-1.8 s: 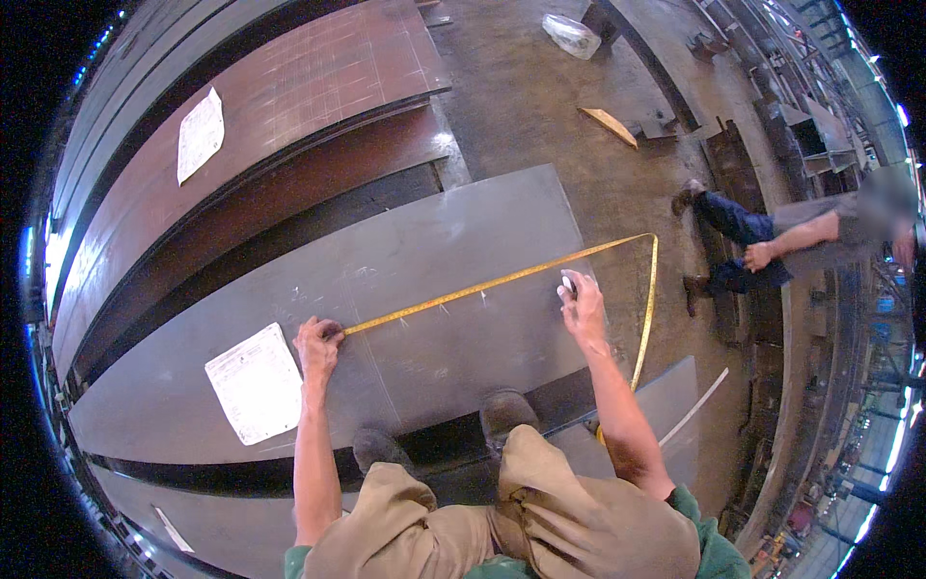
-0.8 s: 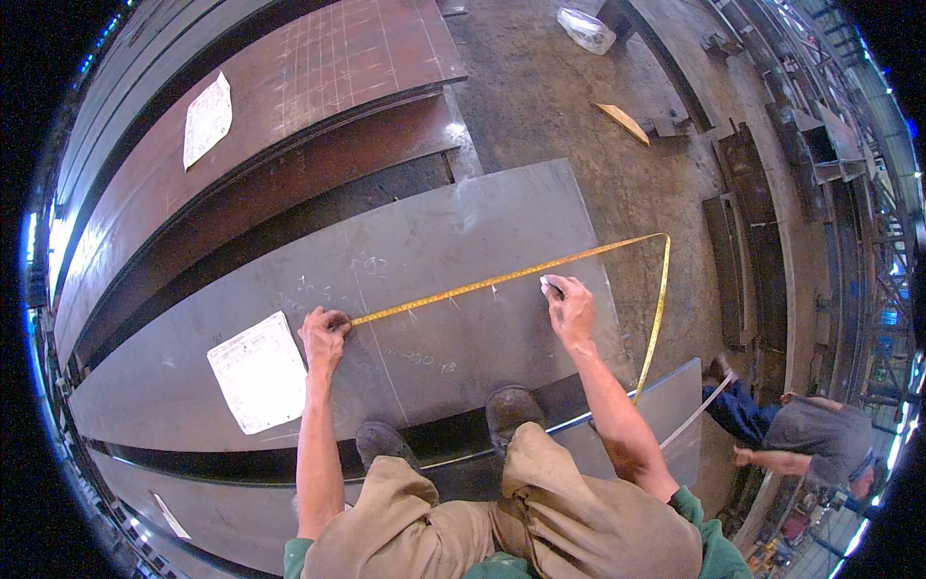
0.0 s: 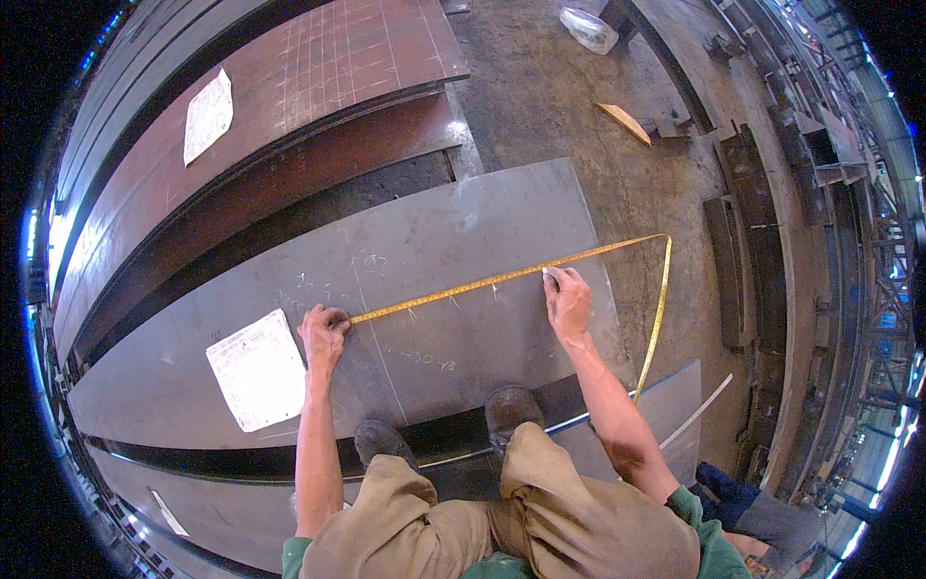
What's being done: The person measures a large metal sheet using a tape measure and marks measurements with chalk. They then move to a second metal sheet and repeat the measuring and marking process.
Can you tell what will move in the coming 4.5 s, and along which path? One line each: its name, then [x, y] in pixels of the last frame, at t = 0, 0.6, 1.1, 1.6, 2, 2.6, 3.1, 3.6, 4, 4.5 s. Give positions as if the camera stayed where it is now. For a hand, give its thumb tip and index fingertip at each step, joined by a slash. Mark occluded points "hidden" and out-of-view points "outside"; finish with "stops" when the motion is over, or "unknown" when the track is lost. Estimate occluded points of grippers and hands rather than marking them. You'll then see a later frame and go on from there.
yellow tape measure: [541, 266] [542, 267] [541, 267] [544, 265] [541, 267] [509, 274] [502, 278] [502, 280] [519, 272] [539, 267]
white chalk piece: [547, 272] [546, 272] [545, 270] [569, 281] [587, 290] [599, 274] [597, 281] [597, 287] [623, 251] [606, 247]
left hand: [346, 324]/[343, 316] [347, 324]/[344, 316] [348, 325]/[344, 316] [347, 322]/[344, 313] [347, 325]/[343, 318] [352, 320]/[349, 315] [360, 309]/[365, 306] [364, 312]/[366, 306] [349, 329]/[349, 321] [343, 324]/[340, 316]
right hand: [549, 275]/[551, 270] [548, 277]/[549, 271] [546, 278]/[546, 273] [577, 322]/[580, 319] [585, 294]/[588, 292] [597, 272]/[600, 270] [590, 280]/[594, 281] [592, 285]/[596, 285] [614, 251]/[622, 242] [611, 247]/[609, 239]

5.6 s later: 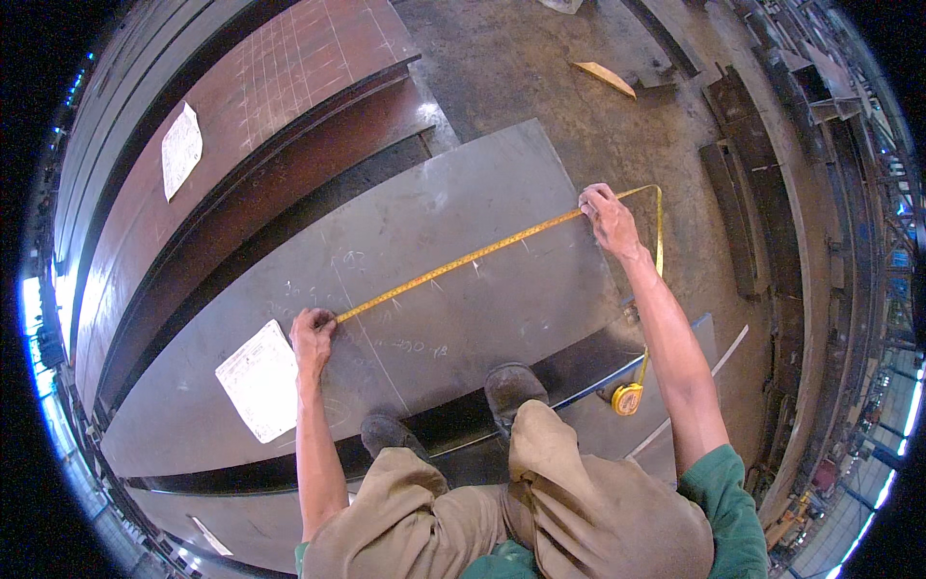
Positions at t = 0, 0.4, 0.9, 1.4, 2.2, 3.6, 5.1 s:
yellow tape measure: [524, 234] [523, 234] [525, 235] [524, 234] [524, 235] [525, 235] [558, 225]
white chalk piece: [586, 207] [587, 206] [605, 206] [574, 225] [567, 224] [588, 218] [613, 202]
right hand: [586, 206]/[585, 201] [586, 207]/[585, 200] [597, 210]/[604, 199] [577, 227]/[578, 222] [568, 223]/[572, 225] [589, 222]/[590, 218] [611, 207]/[607, 199]

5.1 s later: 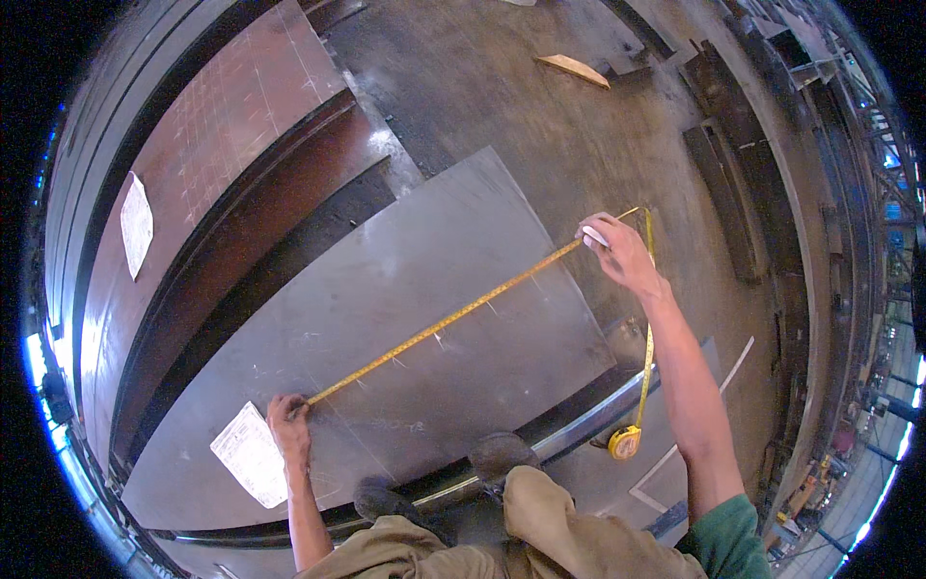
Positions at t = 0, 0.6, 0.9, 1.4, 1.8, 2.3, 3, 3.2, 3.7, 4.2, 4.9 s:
white chalk piece: [593, 234] [580, 233] [579, 236] [577, 238] [575, 240] stops
left hand: [303, 410]/[298, 401] [296, 411]/[292, 405] [298, 410]/[295, 404] [297, 409]/[293, 403] [295, 410]/[292, 405] [294, 410]/[292, 405] [295, 409]/[292, 404] [294, 410]/[292, 404] [300, 410]/[295, 405] [470, 305]/[461, 291] [515, 280]/[504, 272]
right hand: [591, 240]/[586, 231] [582, 242]/[576, 231] [581, 242]/[574, 232] [582, 244]/[571, 234] stops

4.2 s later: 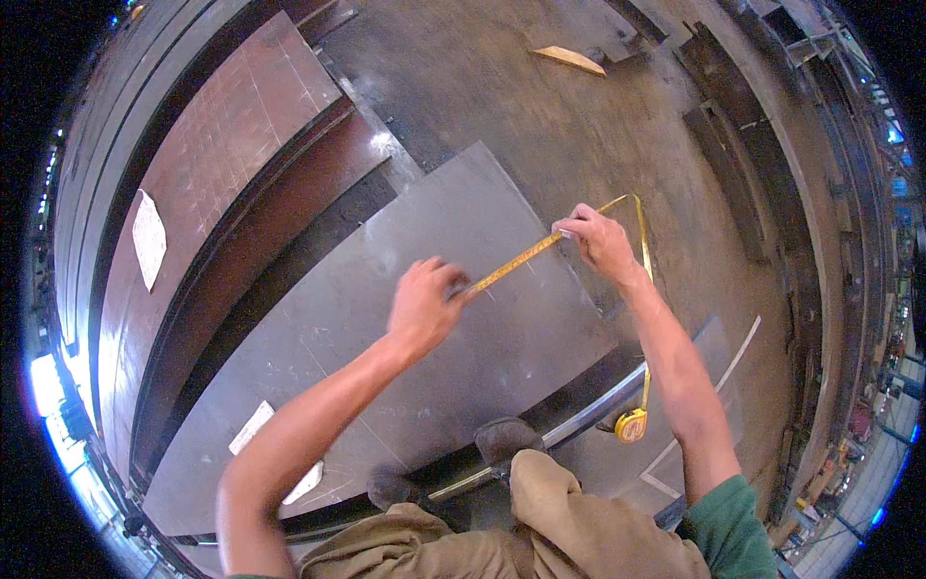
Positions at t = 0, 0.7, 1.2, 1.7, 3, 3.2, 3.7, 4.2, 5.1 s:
left hand: [467, 296]/[459, 283] [512, 270]/[501, 263] stops
right hand: [573, 234]/[560, 227] [578, 235]/[559, 225] [572, 234]/[562, 227] [576, 236]/[559, 226] [560, 248]/[566, 248] stops

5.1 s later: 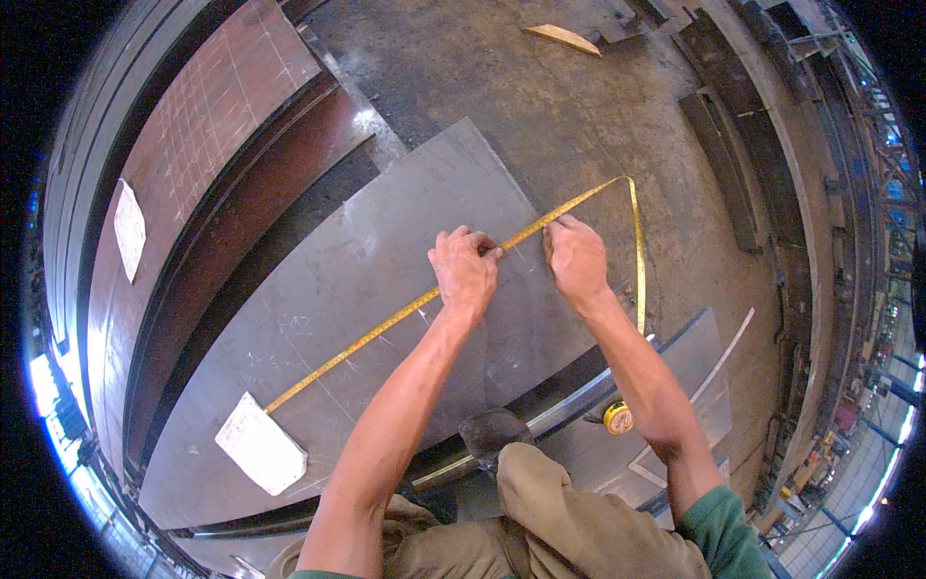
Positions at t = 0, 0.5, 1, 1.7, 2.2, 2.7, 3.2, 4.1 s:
yellow tape measure: [521, 236] [520, 234] [528, 229] [523, 219] [405, 208] [294, 184] [295, 127] [272, 37]
white chalk piece: [547, 229] [578, 304] [602, 372] hidden hidden [568, 353] [563, 255] hidden
left hand: [499, 254]/[488, 246] [497, 254]/[488, 247] [497, 252]/[489, 247] [491, 238]/[485, 234] [349, 241]/[352, 231] [267, 231]/[266, 215] [271, 190]/[279, 174] [254, 192]/[279, 174]
right hand: [549, 234]/[552, 232] [593, 303]/[598, 301] [601, 378]/[608, 369] [603, 408]/[627, 380] [611, 413]/[624, 381] [602, 279]/[564, 259] [542, 102]/[517, 124] [315, 24]/[313, 63]

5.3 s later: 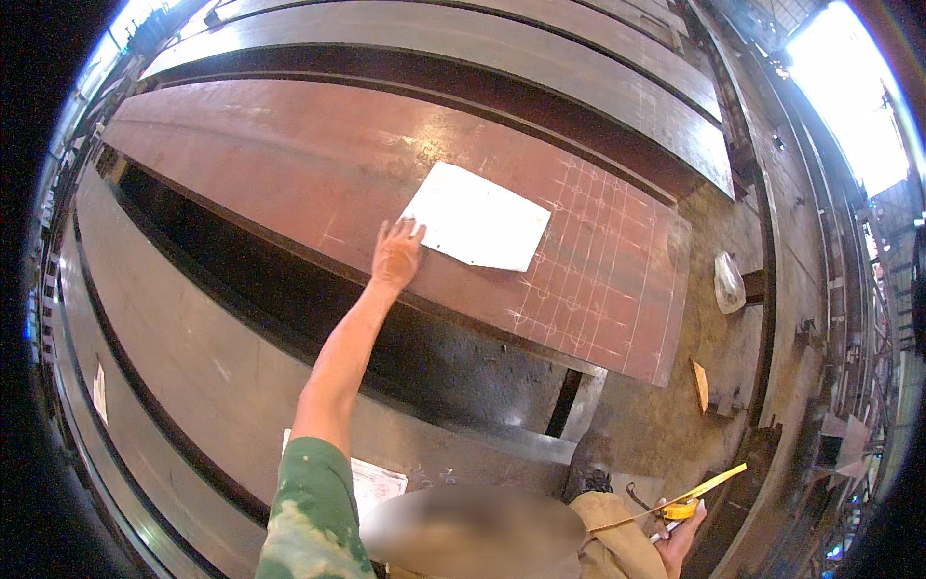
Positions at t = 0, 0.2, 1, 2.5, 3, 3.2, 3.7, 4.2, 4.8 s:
yellow tape measure: [694, 494] [693, 487] [690, 493] [686, 494] [685, 492] [684, 495] [686, 479] [711, 340] [696, 308]
white chalk piece: [657, 537] [657, 532] [653, 537] [652, 539] [651, 536] [650, 539] [639, 521] [729, 461] [723, 433]
left hand: [416, 244]/[421, 227] [484, 279]/[495, 263] [500, 310]/[509, 284] [500, 314]/[510, 285] [499, 314]/[507, 284] [500, 311]/[508, 282] [606, 527]/[613, 502] [661, 327]/[658, 318] [653, 282]/[651, 277]
right hand: [705, 504]/[685, 499] [705, 495]/[683, 491] [682, 504]/[682, 494] [664, 518]/[674, 499] [696, 499]/[676, 496] [692, 506]/[676, 502] [689, 487]/[675, 480] [731, 463]/[728, 456] [727, 429]/[723, 430]

